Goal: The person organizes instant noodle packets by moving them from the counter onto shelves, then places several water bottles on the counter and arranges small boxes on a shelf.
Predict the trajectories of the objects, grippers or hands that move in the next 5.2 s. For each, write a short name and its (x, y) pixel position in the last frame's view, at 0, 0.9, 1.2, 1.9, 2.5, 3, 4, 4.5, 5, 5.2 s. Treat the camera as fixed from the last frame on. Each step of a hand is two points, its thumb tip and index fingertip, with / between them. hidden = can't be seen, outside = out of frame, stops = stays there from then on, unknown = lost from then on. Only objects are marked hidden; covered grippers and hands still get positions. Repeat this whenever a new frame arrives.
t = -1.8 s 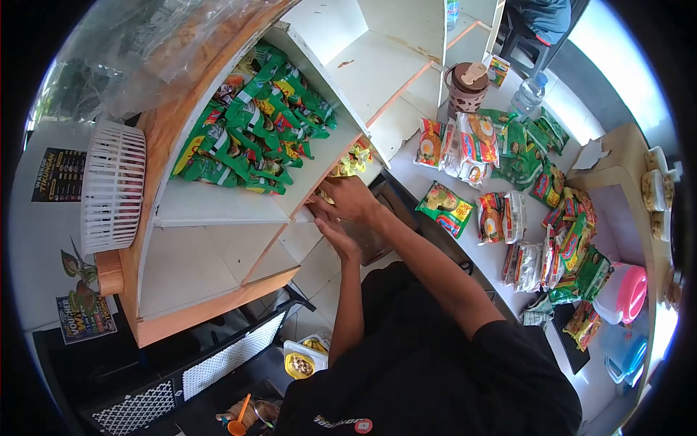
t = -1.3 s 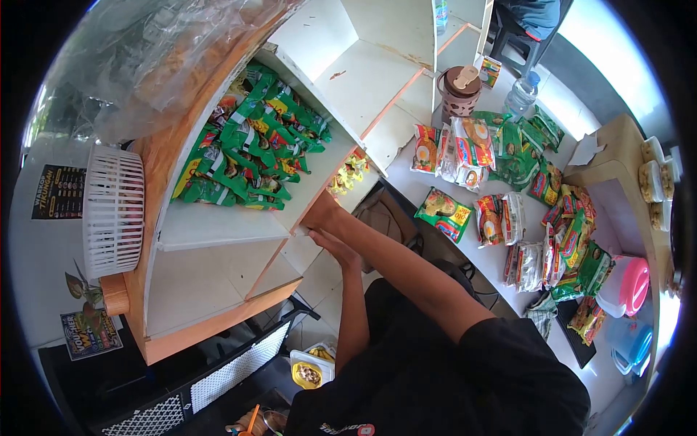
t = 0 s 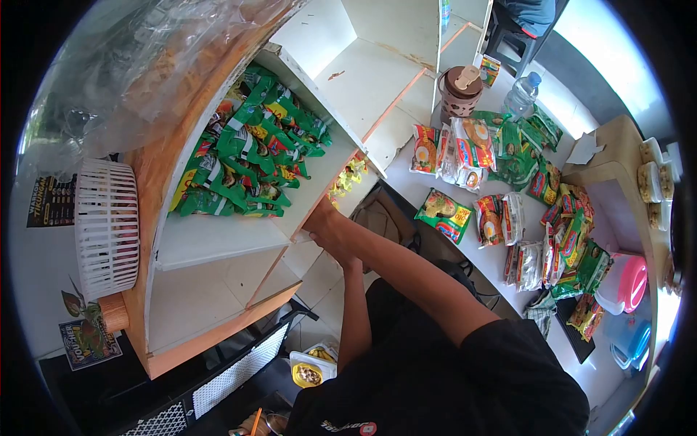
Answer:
bunch of yellow noodle packets: hidden hidden hidden (592, 216) (574, 204) (572, 203) (601, 243) (592, 234) (403, 234) (353, 220)
left hand: (346, 220)/(325, 213) (330, 234)/(328, 218) (354, 214)/(353, 200) (537, 233)/(536, 230) (562, 192)/(558, 196) (548, 193)/(549, 198) (585, 236)/(581, 232) (566, 237)/(558, 226) (390, 249)/(380, 237) (343, 237)/(341, 229)

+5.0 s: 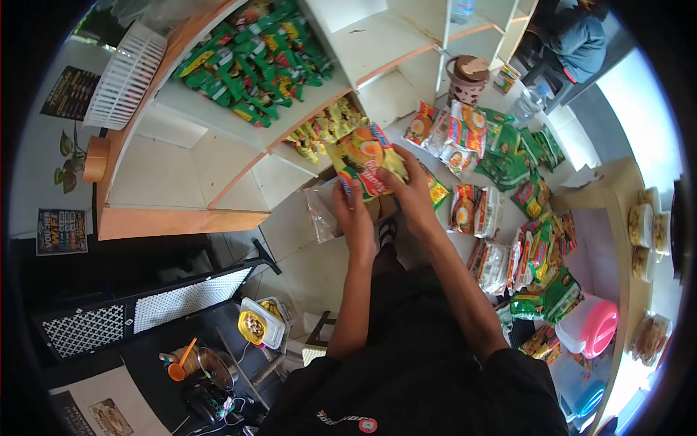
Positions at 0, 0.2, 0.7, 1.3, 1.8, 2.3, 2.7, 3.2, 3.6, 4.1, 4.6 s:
bunch of yellow noodle packets: (365, 161) (326, 143) (311, 124) (324, 121) (325, 125) (334, 120) (334, 120) hidden hidden hidden hidden
bunch of white and red noodle packets: (467, 126) (467, 126) (467, 126) (467, 126) (467, 126) (467, 126) (467, 126) (467, 126) (462, 127) (431, 107) (408, 79)
left hand: (352, 180)/(349, 173) (315, 161)/(317, 159) (282, 131)/(287, 130) (297, 127)/(298, 125) (296, 125)/(302, 123) (385, 174)/(395, 175) (427, 154)/(423, 151) (443, 137)/(434, 138) (454, 150)/(446, 140) (428, 136)/(415, 121) (401, 89)/(388, 83)
right hand: (380, 171)/(391, 147) (340, 148)/(351, 133) (337, 107)/(339, 99) (336, 102)/(338, 97) (328, 100)/(332, 100) (421, 178)/(421, 178) (470, 157)/(482, 153) (454, 136)/(477, 125) (462, 137)/(477, 128) (434, 120)/(446, 113) (407, 80)/(415, 77)

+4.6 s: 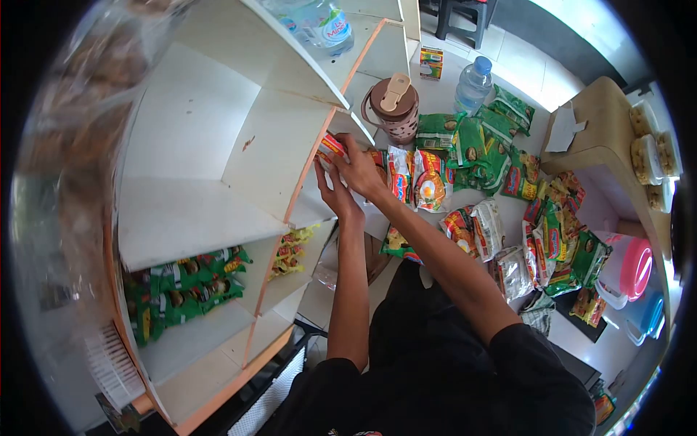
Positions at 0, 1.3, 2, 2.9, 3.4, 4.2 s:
bunch of white and red noodle packets: (418, 179) (418, 179) (431, 174) (348, 196) (316, 164) (321, 172)
left hand: (333, 166)/(317, 160) (338, 175)/(330, 168) (425, 186)/(415, 178) (371, 220)/(343, 209) (328, 172)/(308, 173) (332, 184)/(323, 187)
right hand: (332, 154)/(338, 140) (375, 173)/(383, 160) (435, 190)/(456, 173) (375, 209)/(374, 190) (328, 168)/(327, 158) (371, 192)/(372, 182)

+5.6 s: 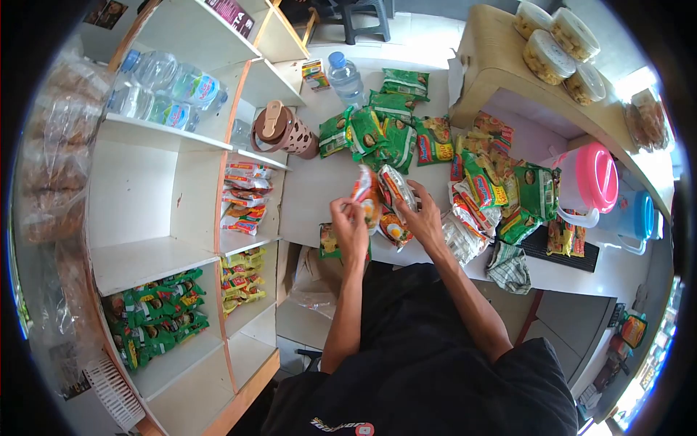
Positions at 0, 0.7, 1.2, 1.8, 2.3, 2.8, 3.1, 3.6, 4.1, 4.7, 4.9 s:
white and red noodle packet: (365, 196) (295, 211) (294, 200) (281, 225) (268, 221) (266, 224) (264, 225) (257, 226) (256, 225) hidden hidden
white and red noodle packet: (397, 190) (306, 203) (303, 192) (280, 214) (267, 212) (268, 214) (267, 216) (257, 219) (256, 218) hidden hidden
left hand: (358, 204)/(351, 200) (300, 236)/(290, 228) (276, 222)/(273, 223) (230, 220)/(243, 205) (231, 202)/(225, 206) (241, 188)/(227, 199) (235, 189)/(225, 197) (237, 179)/(224, 193) (235, 185)/(227, 194) (239, 182)/(230, 193) (238, 188)/(226, 196)
right hand: (399, 202)/(411, 182) (304, 234)/(314, 187) (303, 218)/(310, 187) (294, 235)/(285, 203) (277, 233)/(266, 203) (281, 232)/(264, 203) (282, 236)/(265, 204) (263, 238)/(249, 206) (257, 236)/(250, 206) (261, 232)/(251, 211) (258, 229)/(252, 217)

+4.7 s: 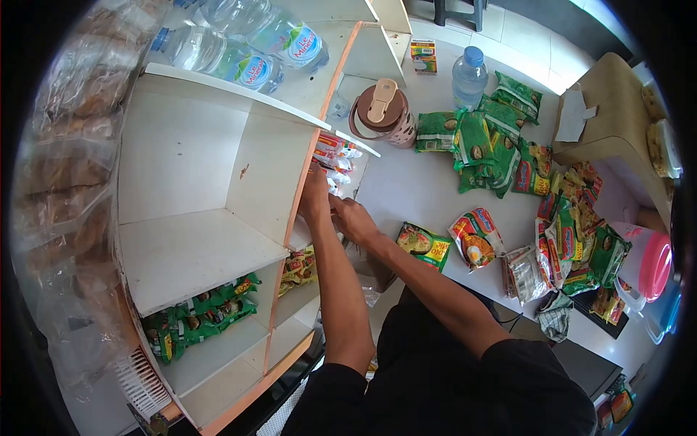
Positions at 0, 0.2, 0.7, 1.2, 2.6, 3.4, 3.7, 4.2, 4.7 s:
bunch of white and red noodle packets: (548, 253) (548, 253) (548, 253) (548, 253) (551, 250) (549, 238) (466, 226) (325, 178) (328, 171)
left hand: (320, 161)/(305, 169) (317, 167)/(298, 171) (325, 183)/(293, 183) (314, 181)/(290, 184) (559, 280)/(549, 259) (550, 298)/(537, 257) (489, 291)/(459, 254) (335, 199)/(306, 189) (318, 176)/(311, 165)
right hand: (333, 220)/(326, 194) (328, 214)/(325, 199) (337, 215)/(338, 204) (340, 221)/(342, 212) (562, 274)/(572, 260) (552, 283)/(563, 258) (487, 273)/(494, 242) (327, 183)/(322, 163) (333, 162)/(337, 147)

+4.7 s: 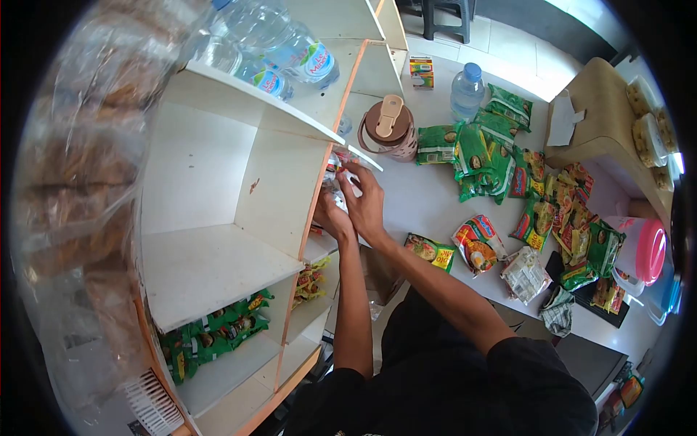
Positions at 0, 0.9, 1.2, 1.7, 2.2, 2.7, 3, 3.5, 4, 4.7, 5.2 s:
bunch of white noodle packets: (525, 275) (525, 275) (525, 275) (525, 274) (521, 275) (525, 273) (525, 278) (417, 258) (324, 197) (323, 201) (335, 210)
left hand: (326, 190)/(319, 179) (328, 186)/(315, 175) (410, 238)/(392, 219) (507, 286)/(505, 279) (515, 285)/(503, 277) (526, 286)/(512, 273) (529, 292)/(521, 282) (440, 283)/(413, 266) (317, 213)/(315, 200) (299, 197)/(308, 187) (338, 207)/(317, 206)
right hand: (343, 175)/(346, 161) (363, 203)/(362, 186) (425, 216)/(424, 202) (545, 270)/(555, 262) (542, 285)/(538, 280) (544, 282)/(538, 264) (542, 294)/(539, 274) (443, 262)/(432, 242) (321, 196)/(319, 182) (324, 206)/(323, 189) (368, 214)/(367, 199)

